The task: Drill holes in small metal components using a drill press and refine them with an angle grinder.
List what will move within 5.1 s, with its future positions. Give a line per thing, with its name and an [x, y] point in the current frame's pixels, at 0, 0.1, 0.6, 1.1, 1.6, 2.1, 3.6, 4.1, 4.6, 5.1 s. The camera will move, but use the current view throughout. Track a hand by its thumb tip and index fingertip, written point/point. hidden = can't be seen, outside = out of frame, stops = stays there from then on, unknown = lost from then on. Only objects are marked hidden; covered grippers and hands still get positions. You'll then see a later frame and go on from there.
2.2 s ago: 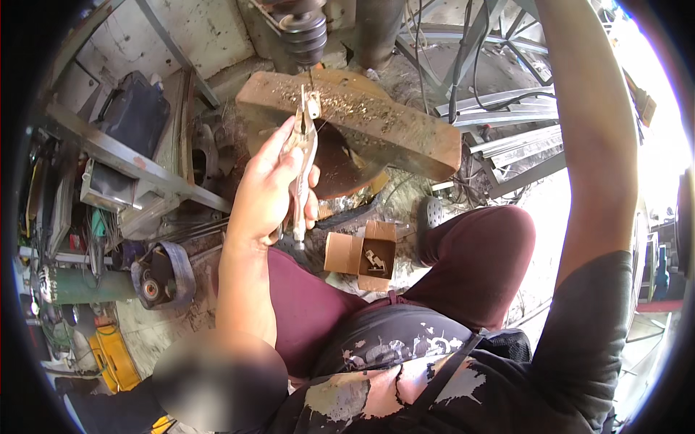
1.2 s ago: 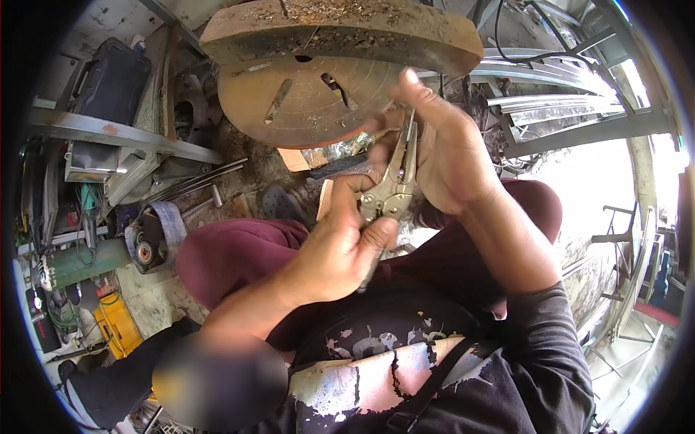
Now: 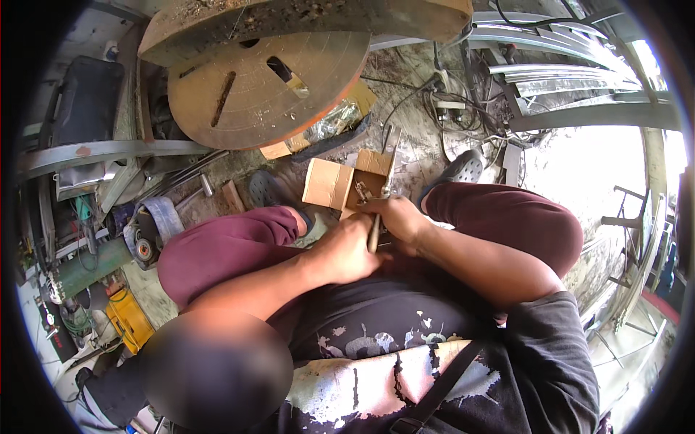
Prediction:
long-nose locking pliers: [383, 197] [392, 193] [381, 220] [382, 223] [388, 187] [367, 215] [401, 171] [421, 128] [645, 117] [305, 110]
small metal bracket: [389, 139] [388, 128] [366, 156] [348, 182] [402, 143] hidden hidden hidden hidden hidden
small metal bracket: hidden hidden hidden hidden hidden hidden hidden hidden [375, 187] [420, 195]
small clear plastic bag: hidden hidden hidden hidden hidden hidden hidden [287, 122] [381, 176] [419, 192]
left hand: [385, 255]/[372, 230] [391, 268]/[373, 235] [367, 193]/[338, 124] [298, 140]/[289, 146] [384, 237]/[376, 220] [376, 244]/[374, 246] [311, 131]/[299, 127] [283, 109]/[274, 108] [386, 137]/[403, 159] [430, 203]/[407, 190]
right hand: [364, 210]/[362, 220] [375, 217]/[369, 219] [382, 262]/[359, 248] [388, 260]/[370, 253] [374, 196]/[369, 205] [363, 226]/[364, 240] [406, 168]/[410, 176] [405, 137]/[417, 157] [578, 92]/[580, 97] [366, 85]/[320, 50]

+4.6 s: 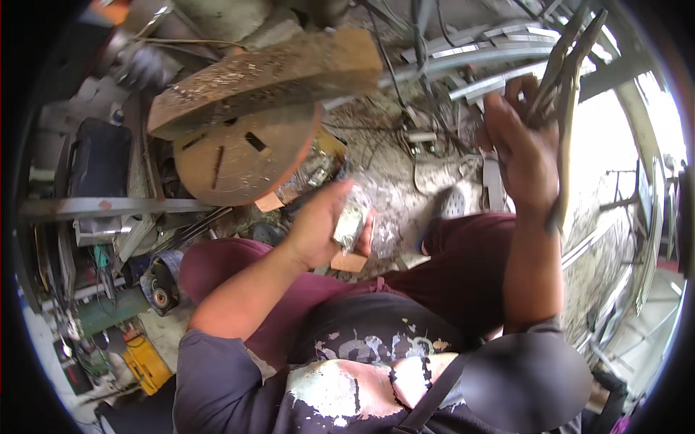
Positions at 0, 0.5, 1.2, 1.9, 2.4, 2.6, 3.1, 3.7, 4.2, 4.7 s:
long-nose locking pliers: [563, 92] [277, 172] [239, 157] stops
small metal bracket: [349, 225] [398, 227] [375, 204] hidden hidden hidden hidden hidden hidden hidden
small clear plastic bag: [353, 215] [397, 225] [379, 198] [407, 167] [382, 168] [371, 169] [348, 169] [361, 206] [355, 206] [356, 200]
left hand: [352, 182]/[370, 198] [406, 233]/[388, 225] [380, 210]/[379, 189] [171, 129]/[98, 119] [34, 179]/[34, 159] [350, 203]/[339, 180] [346, 197]/[342, 197] [352, 205]/[348, 207] [350, 207]/[342, 210] [342, 190]/[339, 186]
right hand: [492, 101]/[502, 104] [315, 148]/[280, 127] [365, 144]/[367, 139] [420, 140]/[417, 150] [376, 160]/[379, 157] [368, 182]/[375, 173] [353, 182]/[362, 173] [351, 186]/[361, 196] [358, 184]/[366, 193] [367, 175]/[373, 179]

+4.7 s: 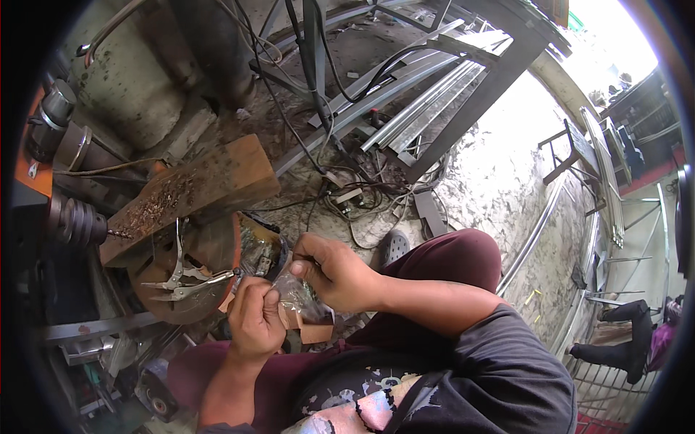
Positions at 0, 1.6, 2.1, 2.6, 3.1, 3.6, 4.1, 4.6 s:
small metal bracket: hidden [283, 273] [294, 271] [296, 282] [297, 289] [299, 296] [300, 302] [308, 305]
small clear plastic bag: [291, 293] [282, 276] [279, 275] [281, 279] [298, 290] [298, 288] [293, 279] [312, 288]
left hand: [276, 289]/[273, 286] [248, 294]/[247, 287] [281, 286]/[249, 268] [281, 284]/[272, 275] [291, 289]/[286, 290] [292, 287]/[288, 293] [288, 278]/[280, 279] [286, 275]/[287, 276]
right hand: [293, 268]/[301, 269] [337, 206]/[337, 213] [310, 286]/[301, 253] [311, 294]/[307, 266] [308, 292]/[307, 278] [310, 296]/[308, 279] [299, 276]/[305, 281] [310, 247]/[312, 264]

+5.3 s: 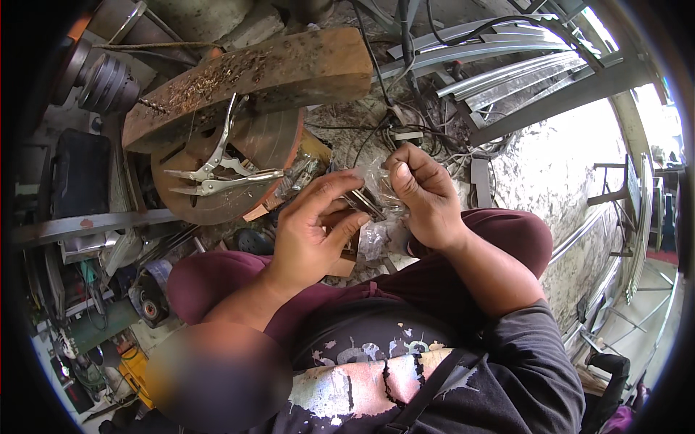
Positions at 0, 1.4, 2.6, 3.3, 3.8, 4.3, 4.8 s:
long-nose locking pliers: [219, 174] [236, 162] [353, 173] [325, 222] [311, 222] [307, 220] [304, 228]
small metal bracket: [364, 203] [157, 177] [192, 158] [203, 179] [231, 170] [231, 172] [241, 176]
metal latch piece with slot: hidden hidden [221, 147] [204, 168] stops
left hand: [364, 218]/[360, 184] [159, 179]/[149, 172] [184, 169]/[181, 163] [179, 173]/[192, 152] [214, 178]/[216, 149] [208, 176]/[215, 146] [226, 177]/[230, 150]
right hand: [395, 164]/[390, 181] [279, 155]/[240, 132] [378, 145]/[327, 163] [328, 220]/[302, 236] [323, 233]/[304, 245] [320, 240]/[305, 248] [312, 247]/[297, 257]

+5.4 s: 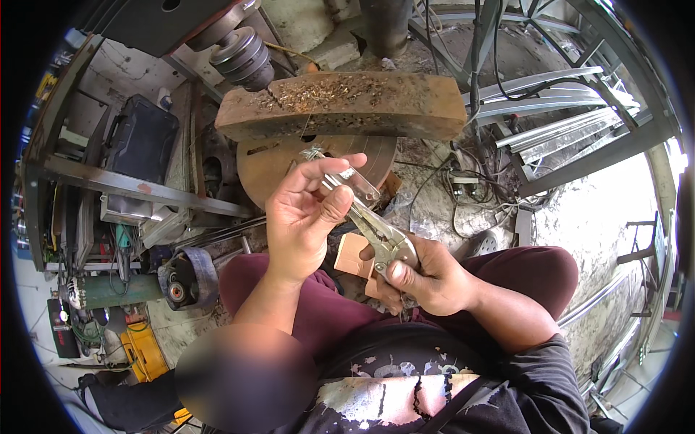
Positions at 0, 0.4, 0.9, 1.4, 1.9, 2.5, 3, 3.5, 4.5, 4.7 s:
long-nose locking pliers: [388, 245] [381, 254] [365, 277] [372, 260] [295, 212] [303, 185] [310, 176] [305, 180] [298, 186] [298, 187]
small metal bracket: [357, 188] [349, 190] [309, 182] [342, 176] [284, 134] [292, 125] [303, 117] [297, 121] stops
left hand: [347, 190]/[346, 163] [339, 187]/[362, 165] [307, 170]/[346, 173] [301, 181]/[365, 163] [291, 168]/[284, 136] [300, 148]/[291, 118] [306, 143]/[292, 118] [303, 144]/[292, 118] [299, 148]/[295, 122] [299, 149]/[297, 121]
right hand: [391, 267]/[369, 263] [376, 279]/[373, 289] [355, 321]/[358, 320] [352, 315]/[372, 311] [359, 80]/[403, 68] [380, 132]/[365, 71] unknown

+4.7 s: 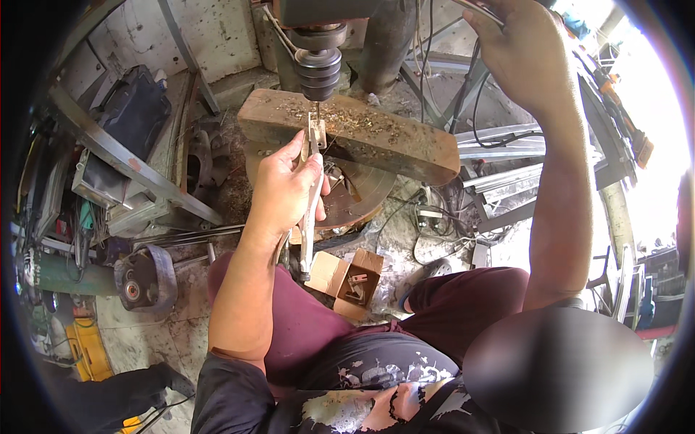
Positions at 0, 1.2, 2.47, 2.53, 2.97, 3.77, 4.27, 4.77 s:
long-nose locking pliers: [308, 193] [307, 191] [305, 188] [306, 188] [303, 170] stops
small metal bracket: [318, 133] [319, 133] [315, 133] [316, 132] [314, 113] stops
left hand: [321, 158]/[316, 133] [319, 157]/[315, 133] [317, 153]/[322, 136] [317, 153]/[323, 137] [313, 133]/[320, 120] [313, 133]/[315, 117] stops

